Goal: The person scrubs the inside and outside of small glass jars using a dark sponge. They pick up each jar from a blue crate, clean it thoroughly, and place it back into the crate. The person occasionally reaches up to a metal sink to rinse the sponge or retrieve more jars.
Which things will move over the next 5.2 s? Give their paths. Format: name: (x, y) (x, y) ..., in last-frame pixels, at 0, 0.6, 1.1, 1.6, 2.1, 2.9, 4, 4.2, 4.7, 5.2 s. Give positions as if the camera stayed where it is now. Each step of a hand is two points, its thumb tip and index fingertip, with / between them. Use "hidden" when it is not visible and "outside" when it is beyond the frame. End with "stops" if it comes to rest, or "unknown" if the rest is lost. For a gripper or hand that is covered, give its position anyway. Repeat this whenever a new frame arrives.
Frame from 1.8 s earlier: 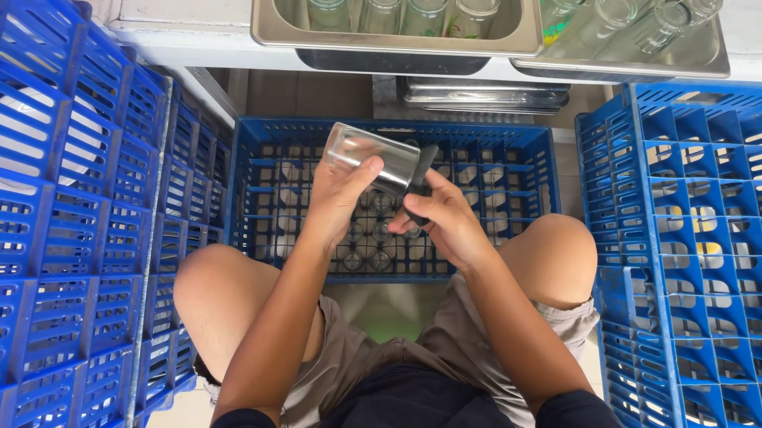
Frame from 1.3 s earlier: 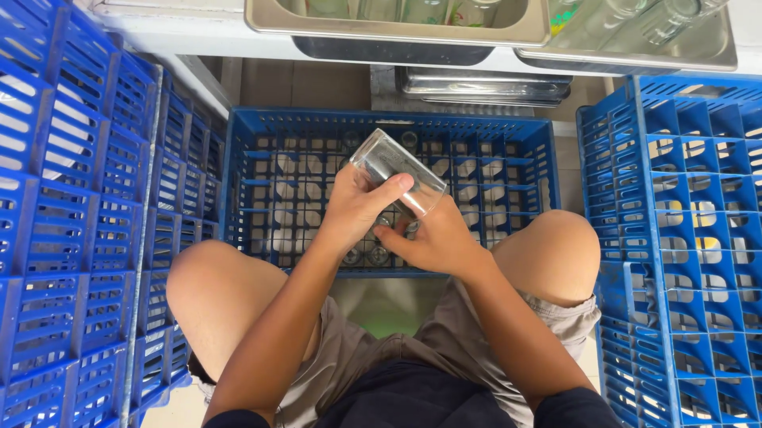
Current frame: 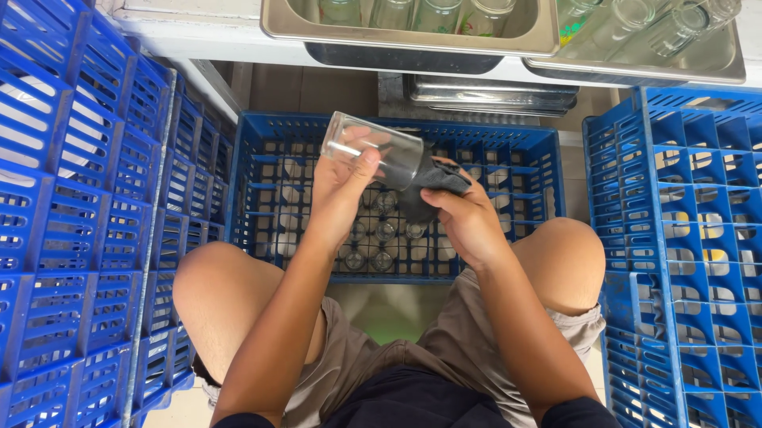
small clear glass jar: (373, 151) (391, 163) (407, 163) (403, 170) (393, 163) (384, 145) (402, 153) (405, 154) (426, 184) (393, 162)
dark gray scouring sponge cloth: (424, 178) (422, 186) (447, 177) (432, 181) (407, 192) (444, 168) (432, 178) (434, 169) (460, 169) (433, 176)
left hand: (372, 149)/(369, 131) (393, 169)/(392, 138) (406, 169)/(404, 148) (403, 193)/(411, 142) (387, 160)/(396, 152) (371, 150)/(368, 129) (401, 172)/(386, 140) (405, 178)/(391, 146) (434, 209)/(417, 168) (394, 167)/(386, 147)
right hand: (429, 190)/(422, 168) (401, 208)/(387, 202) (428, 174)/(427, 170) (417, 199)/(407, 177) (390, 194)/(385, 175) (478, 182)/(438, 173) (439, 176)/(430, 176) (422, 193)/(427, 185) (481, 151)/(457, 200) (417, 194)/(416, 197)

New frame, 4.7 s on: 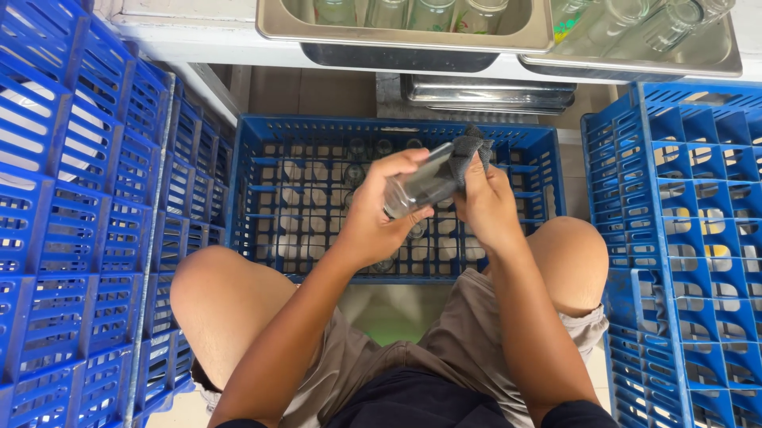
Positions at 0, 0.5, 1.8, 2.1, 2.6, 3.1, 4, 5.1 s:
small clear glass jar: (423, 182) (390, 160) (348, 154) (364, 157) (384, 189) (380, 173) (343, 170) (389, 188)
dark gray scouring sponge cloth: (457, 166) (430, 174) (429, 175) (418, 169) (424, 197) (413, 189) (411, 173) (419, 189)
left hand: (432, 206)/(413, 166) (390, 165)/(383, 146) (315, 136)/(355, 138) (333, 135)/(373, 150) (391, 179)/(398, 152) (377, 157)/(380, 155) (361, 158)/(341, 140) (398, 183)/(396, 166)
right hand: (477, 149)/(455, 197) (414, 193)/(413, 196) (429, 189)/(416, 169) (409, 188)/(405, 155) (403, 184)/(408, 167) (401, 186)/(395, 187) (414, 176)/(419, 172) (410, 185)/(412, 166)

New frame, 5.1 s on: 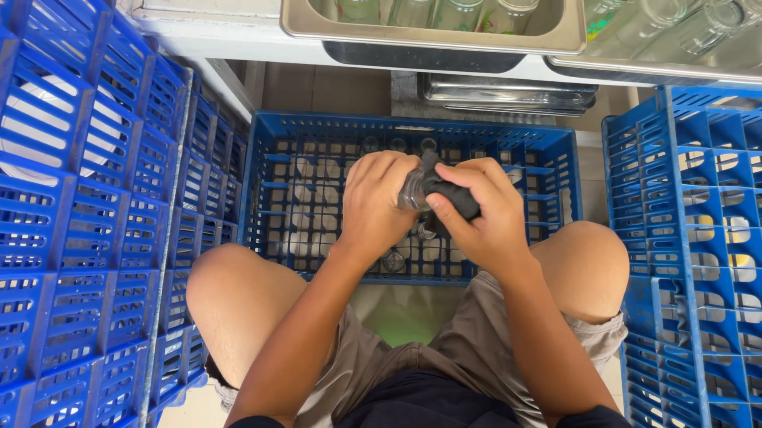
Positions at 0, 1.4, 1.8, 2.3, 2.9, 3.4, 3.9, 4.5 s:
dark gray scouring sponge cloth: (445, 194) (453, 198) (440, 215) (450, 213) (456, 208) (457, 210) (464, 210) (464, 188)
left hand: (420, 185)/(420, 169) (421, 181)/(421, 162) (421, 183)/(418, 164) (423, 184)/(421, 168) (422, 184)/(421, 171) (427, 186)/(426, 174) (428, 189)/(420, 172) (443, 184)/(415, 159)
right hand: (436, 189)/(438, 170) (438, 183)/(443, 173) (424, 198)/(422, 193) (433, 199)/(428, 195) (439, 189)/(438, 189) (445, 190)/(438, 189) (451, 189)/(444, 188) (486, 161)/(479, 150)

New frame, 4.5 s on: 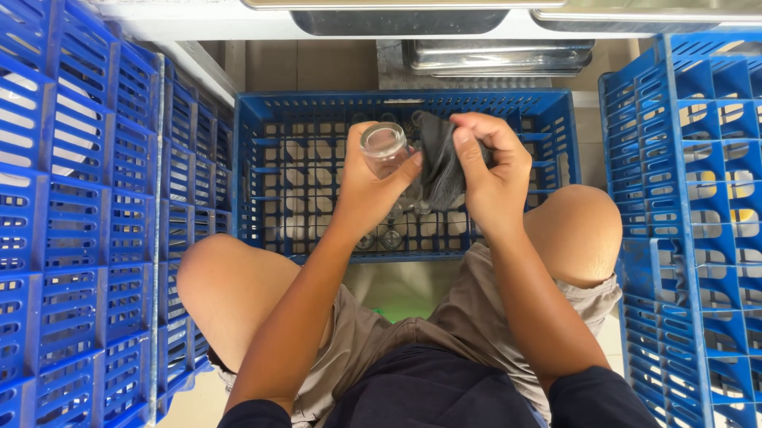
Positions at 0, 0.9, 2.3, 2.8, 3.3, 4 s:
dark gray scouring sponge cloth: (444, 160) (387, 176) (414, 182) (429, 170) (420, 175) (408, 201)
left hand: (424, 158)/(394, 133) (353, 134)/(375, 135) (378, 133)/(404, 138) (365, 132)/(402, 136) (375, 132)/(404, 139) (380, 130)/(413, 139)
right hand: (465, 130)/(457, 118) (380, 182)/(381, 148) (408, 176)/(396, 158) (424, 157)/(412, 142) (405, 165)/(406, 153) (394, 201)/(393, 195)

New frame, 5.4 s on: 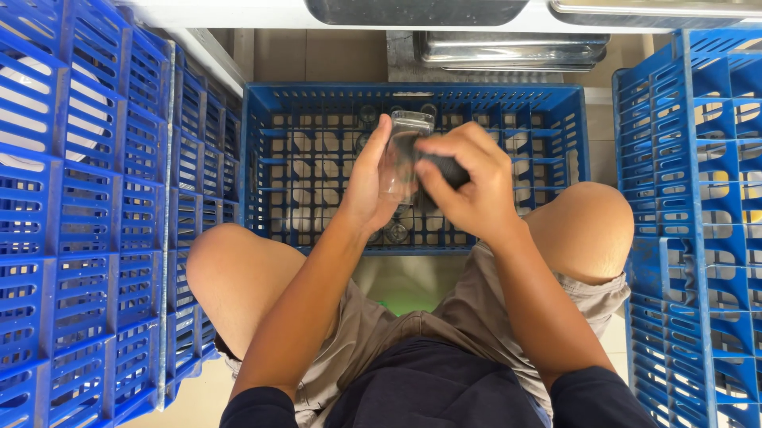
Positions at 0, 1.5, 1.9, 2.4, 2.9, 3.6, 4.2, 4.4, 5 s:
small clear glass jar: (404, 157) (414, 164) (368, 137) (397, 141) (401, 135) (403, 135) (433, 169) (439, 189) (438, 225)
dark gray scouring sponge cloth: (438, 170) (450, 144) (415, 143) (425, 156) (432, 184) (431, 155) (446, 174) (453, 191) (450, 225)
left hand: (385, 120)/(417, 134) (417, 133)/(435, 148) (344, 102)/(387, 122) (393, 132)/(406, 114) (411, 159)/(395, 98) (436, 155)/(400, 98) (419, 182)/(424, 152) (426, 203)/(433, 176) (421, 221)/(428, 215)
right hand: (423, 158)/(418, 147) (444, 127)/(444, 113) (418, 163)/(418, 127) (432, 139)/(429, 144) (432, 148)/(411, 183) (413, 164)/(419, 108) (417, 192)/(434, 155) (427, 205)/(442, 173) (435, 242)/(440, 211)

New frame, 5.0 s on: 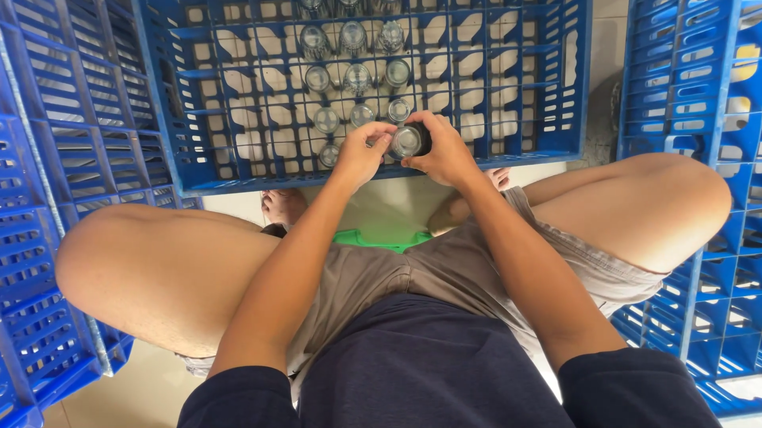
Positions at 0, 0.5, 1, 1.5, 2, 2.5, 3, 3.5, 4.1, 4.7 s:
dark gray scouring sponge cloth: (420, 140) (418, 140) (416, 141) (413, 95) (416, 70) (387, 50) (396, 45) (402, 36) (402, 59) (420, 71)
left hand: (387, 137)/(396, 128) (386, 150)/(393, 136) (388, 156)/(392, 146) (392, 89)/(393, 93) (404, 86)/(393, 61) (348, 39)/(351, 20) (353, 36)/(355, 28) (346, 37)/(345, 25) (389, 52)/(390, 48) (394, 62)/(400, 56)
right hand: (403, 162)/(407, 122) (410, 161)/(403, 126) (412, 157)/(404, 130) (425, 104)/(423, 77) (441, 68)/(417, 29) (423, 71)/(427, 51) (450, 31)/(453, 25) (473, 16)/(467, 3) (423, 47)/(420, 36) (450, 38)/outside

